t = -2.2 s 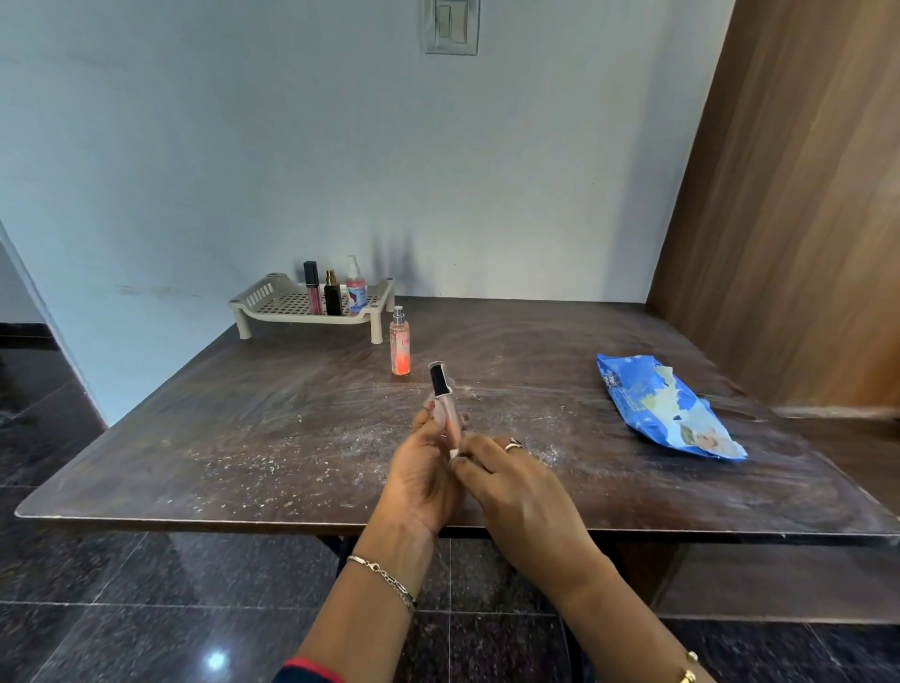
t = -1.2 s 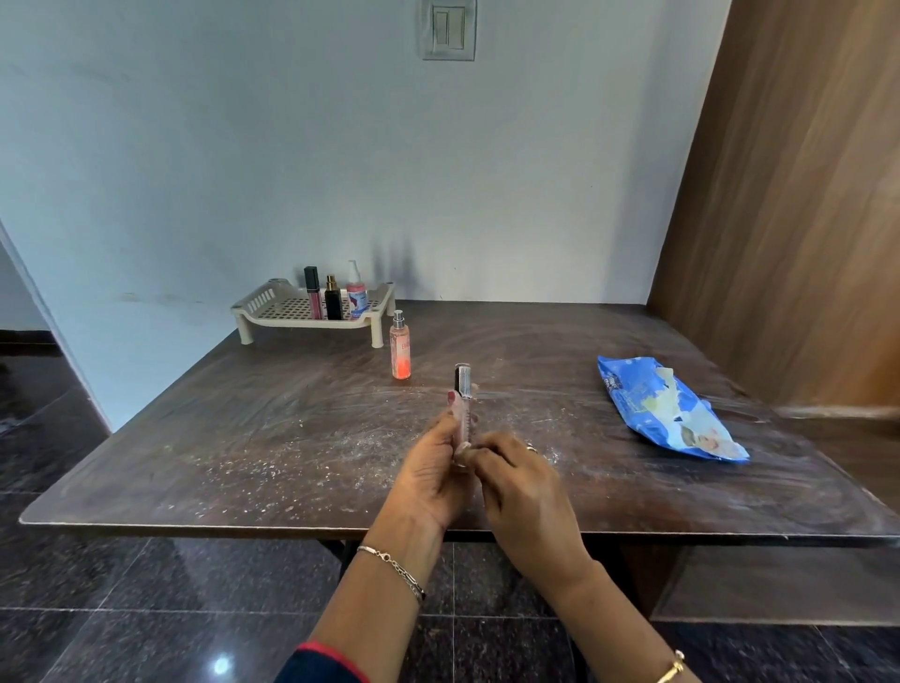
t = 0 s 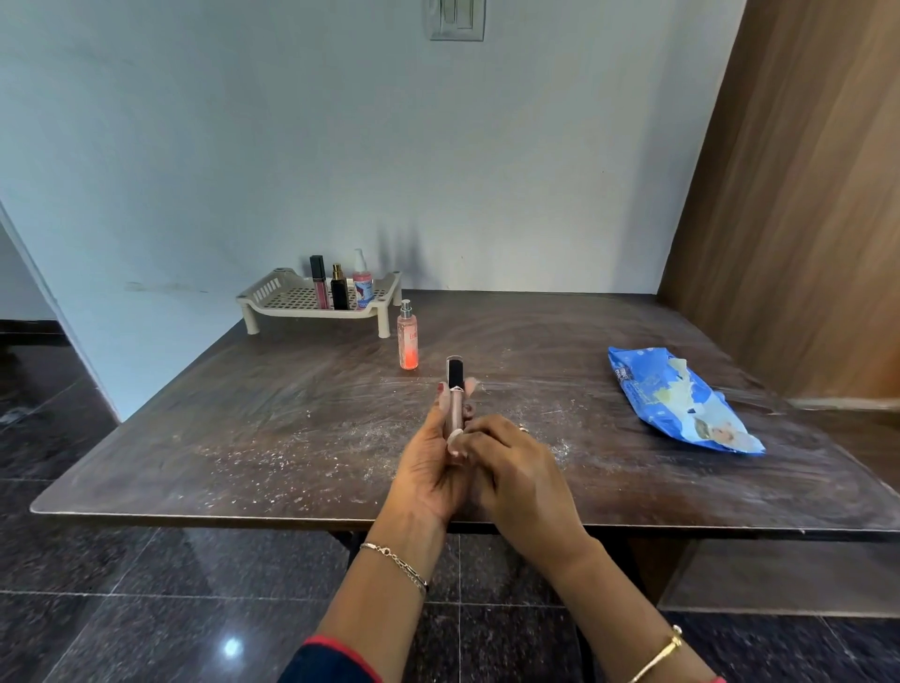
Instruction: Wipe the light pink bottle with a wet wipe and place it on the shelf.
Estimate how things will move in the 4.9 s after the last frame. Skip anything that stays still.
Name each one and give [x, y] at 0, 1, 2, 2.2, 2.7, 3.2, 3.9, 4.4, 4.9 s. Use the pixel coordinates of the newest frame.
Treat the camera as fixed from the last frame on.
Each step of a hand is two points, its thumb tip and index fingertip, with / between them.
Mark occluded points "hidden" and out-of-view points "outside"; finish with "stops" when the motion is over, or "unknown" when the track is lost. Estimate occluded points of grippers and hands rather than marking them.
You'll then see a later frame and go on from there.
light pink bottle with silver cap: [456, 401] [453, 410] [447, 415] [444, 415] [462, 419] [466, 418] [449, 410] [514, 409] [515, 414]
crumpled white wet wipe: [456, 441] [459, 462] [454, 429] [457, 442] [488, 389] [466, 402] [487, 449] [593, 458] [533, 400]
left hand: [452, 391]/[479, 390] [444, 387]/[475, 394] [440, 393]/[470, 398] [417, 381]/[459, 398] [456, 385]/[488, 391] [469, 375]/[494, 380] [427, 381]/[451, 382] [507, 380]/[513, 382] [520, 381]/[520, 382]
right hand: [467, 453]/[455, 441] [476, 483]/[454, 466] [467, 436]/[453, 433] [475, 451]/[453, 444] [503, 390]/[487, 381] [483, 402]/[461, 396] [498, 453]/[488, 447] [606, 448]/[611, 446] [556, 377]/[545, 361]

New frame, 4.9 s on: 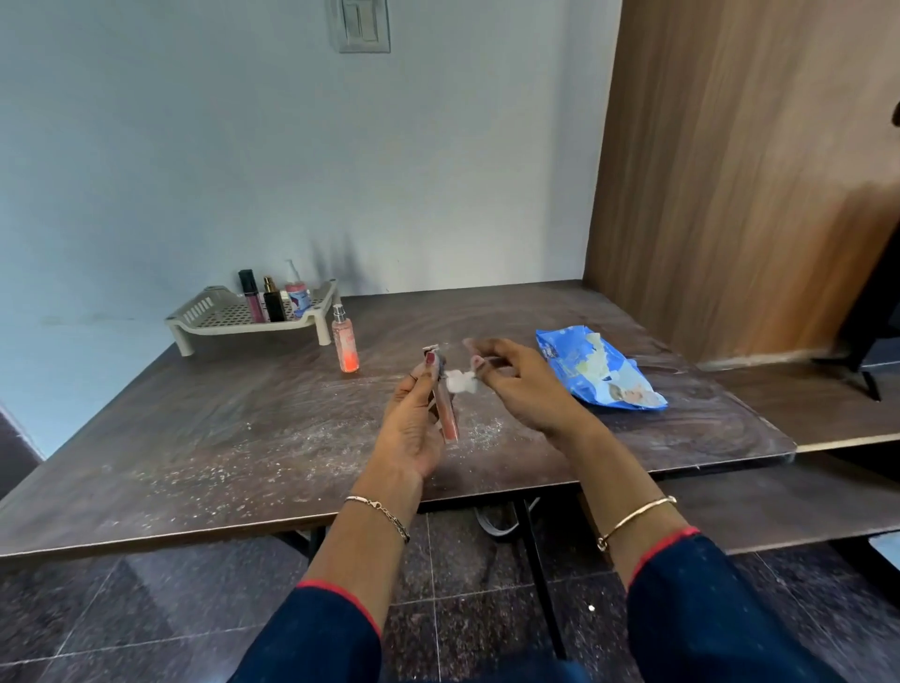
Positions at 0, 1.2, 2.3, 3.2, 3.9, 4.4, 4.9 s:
light pink bottle with silver cap: [442, 396] [395, 400] [217, 291] [233, 296] [224, 296] stops
crumpled white wet wipe: [460, 382] [447, 422] stops
left hand: [443, 365]/[444, 366] [387, 364]/[401, 372] [220, 351]/[229, 345] [220, 337]/[229, 337] [221, 334]/[230, 333] [235, 313]/[242, 308] [285, 321]/[291, 317]
right hand: [473, 357]/[464, 344] [473, 336]/[457, 367] [218, 250]/[208, 240] [225, 264]/[215, 263] [225, 265]/[206, 258] [237, 247]/[230, 242] [336, 269]/[334, 273]

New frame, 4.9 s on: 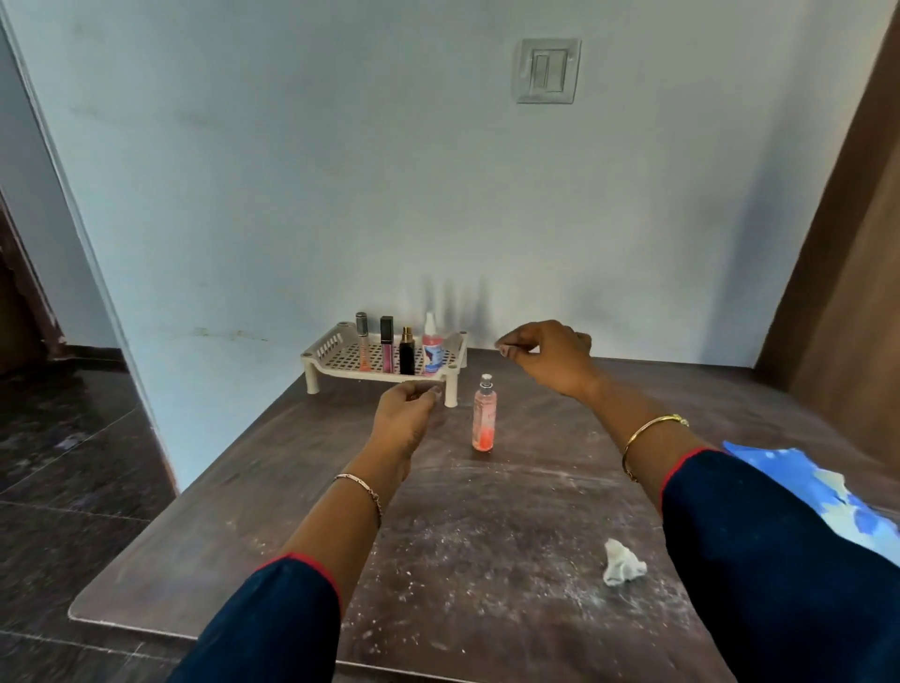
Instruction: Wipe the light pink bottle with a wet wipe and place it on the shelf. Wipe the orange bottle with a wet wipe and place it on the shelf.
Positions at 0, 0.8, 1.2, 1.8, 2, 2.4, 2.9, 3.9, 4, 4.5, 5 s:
crumpled white wet wipe: [622, 563] [622, 563] [622, 563] [615, 554] [609, 509] [576, 478] [568, 550] [576, 543] [583, 514] [564, 561] [593, 498]
orange spray bottle: [484, 417] [496, 424] [549, 470] [586, 520] [576, 517] [578, 519] [573, 508] [585, 516] [586, 522] [586, 511] [594, 526]
left hand: [437, 392]/[442, 386] [506, 384]/[501, 386] [564, 414]/[541, 417] [598, 464]/[587, 465] [583, 464]/[577, 451] [586, 462]/[582, 451] [577, 458]/[577, 454] [603, 469]/[588, 459] [603, 468]/[591, 461] [601, 465]/[578, 459] [616, 468]/[593, 460]
right hand: [501, 340]/[495, 342] [541, 402]/[534, 402] [607, 493]/[620, 483] [631, 556]/[612, 545] [622, 512]/[616, 499] [594, 481]/[590, 478] [581, 550]/[579, 547] [590, 541]/[589, 539] [599, 511]/[602, 511] [579, 557]/[579, 559] [601, 505]/[605, 504]

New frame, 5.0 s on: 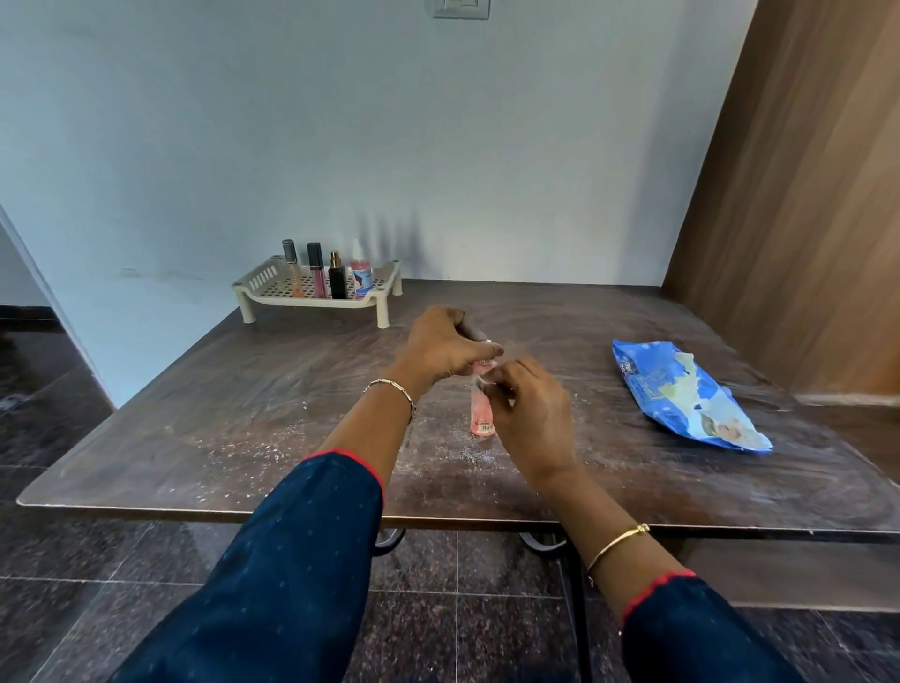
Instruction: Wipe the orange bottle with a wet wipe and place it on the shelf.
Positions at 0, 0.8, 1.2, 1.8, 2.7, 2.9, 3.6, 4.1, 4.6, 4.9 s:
crumpled white wet wipe: [484, 382] [499, 367] [485, 385] [486, 391] [453, 438] [457, 443] [448, 431] [453, 390] [452, 422] [454, 450]
orange spray bottle: [482, 401] [482, 396] [477, 399] [477, 398] [449, 397] [452, 401] [438, 405] [443, 407] [450, 406] [452, 406]
left hand: [500, 354]/[480, 348] [496, 357]/[476, 351] [490, 356]/[470, 348] [484, 359]/[470, 350] [452, 361]/[439, 354] [454, 362]/[446, 353] [438, 367]/[441, 349] [452, 363]/[454, 348] stops
right hand: [487, 384]/[489, 383] [503, 380]/[501, 366] [484, 390]/[487, 384] [492, 392]/[488, 385] [467, 435]/[461, 436] [470, 438]/[466, 438] [458, 435]/[454, 434] [459, 396]/[455, 387] [460, 427]/[459, 427] [466, 450]/[464, 453]

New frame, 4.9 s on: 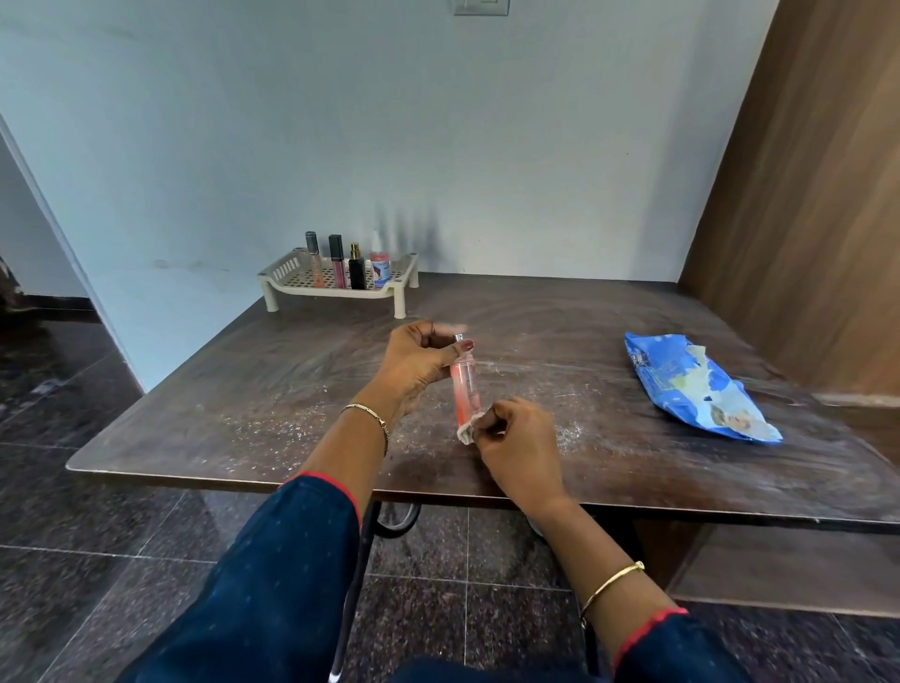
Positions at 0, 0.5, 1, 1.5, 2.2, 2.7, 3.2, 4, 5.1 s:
crumpled white wet wipe: [467, 431] [457, 363] [448, 431] [467, 365] [457, 428] [451, 386] [463, 413] [469, 355] [446, 392]
orange spray bottle: [465, 389] [455, 393] [443, 389] [458, 392] [452, 384] [452, 390] [444, 391] [462, 398] [457, 403]
left hand: [471, 350]/[465, 336] [457, 349]/[460, 334] [451, 351]/[444, 337] [459, 352]/[461, 332] [455, 349]/[455, 332] [452, 350]/[454, 334] [437, 357]/[443, 338] [474, 397]/[468, 378] [465, 413]/[461, 400]
right hand: [479, 432]/[477, 434] [465, 363]/[463, 359] [461, 429]/[459, 432] [475, 367]/[476, 357] [463, 429]/[462, 427] [455, 388]/[459, 384] [471, 416]/[470, 413] [481, 359]/[479, 347] [462, 400]/[450, 387]

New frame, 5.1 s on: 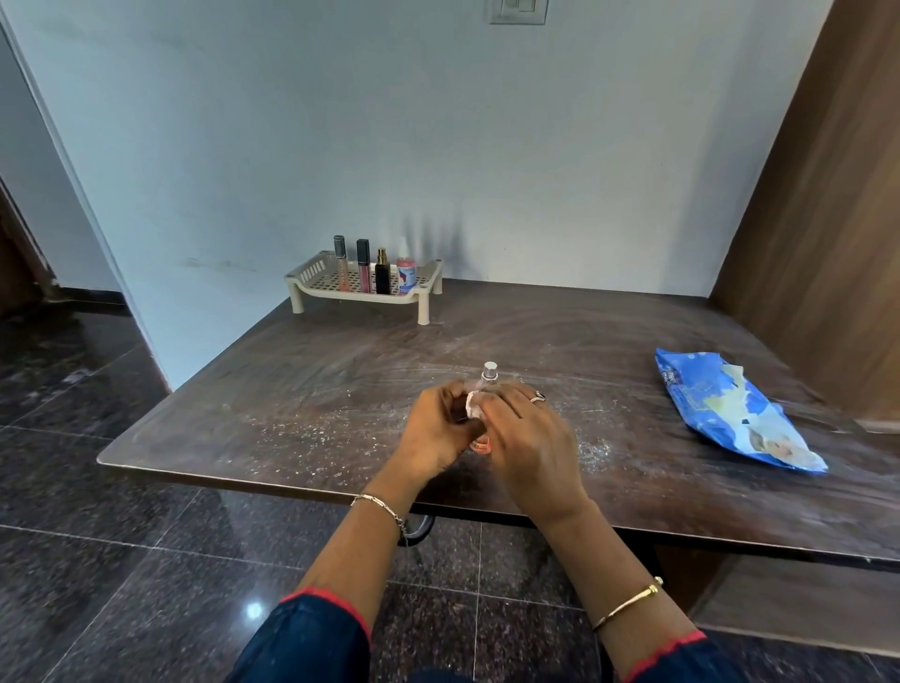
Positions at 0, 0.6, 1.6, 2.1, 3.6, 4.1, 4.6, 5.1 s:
crumpled white wet wipe: [474, 404] [472, 365] [477, 371] [492, 383] [505, 363] [477, 372] [530, 381] [495, 352]
orange spray bottle: [484, 415] [486, 412] [487, 413] [485, 414] [486, 410] [488, 413] [510, 379] [505, 386]
left hand: [492, 426]/[488, 412] [501, 421]/[499, 401] [500, 421]/[499, 401] [500, 420]/[495, 404] [502, 421]/[498, 401] [503, 421]/[501, 402] [513, 372]/[520, 363] [499, 371]/[523, 356]
right hand: [490, 413]/[479, 399] [483, 368]/[471, 353] [495, 381]/[468, 369] [510, 399]/[501, 388] [508, 373]/[497, 363] [505, 377]/[483, 368] [539, 403]/[530, 390] [513, 362]/[498, 345]

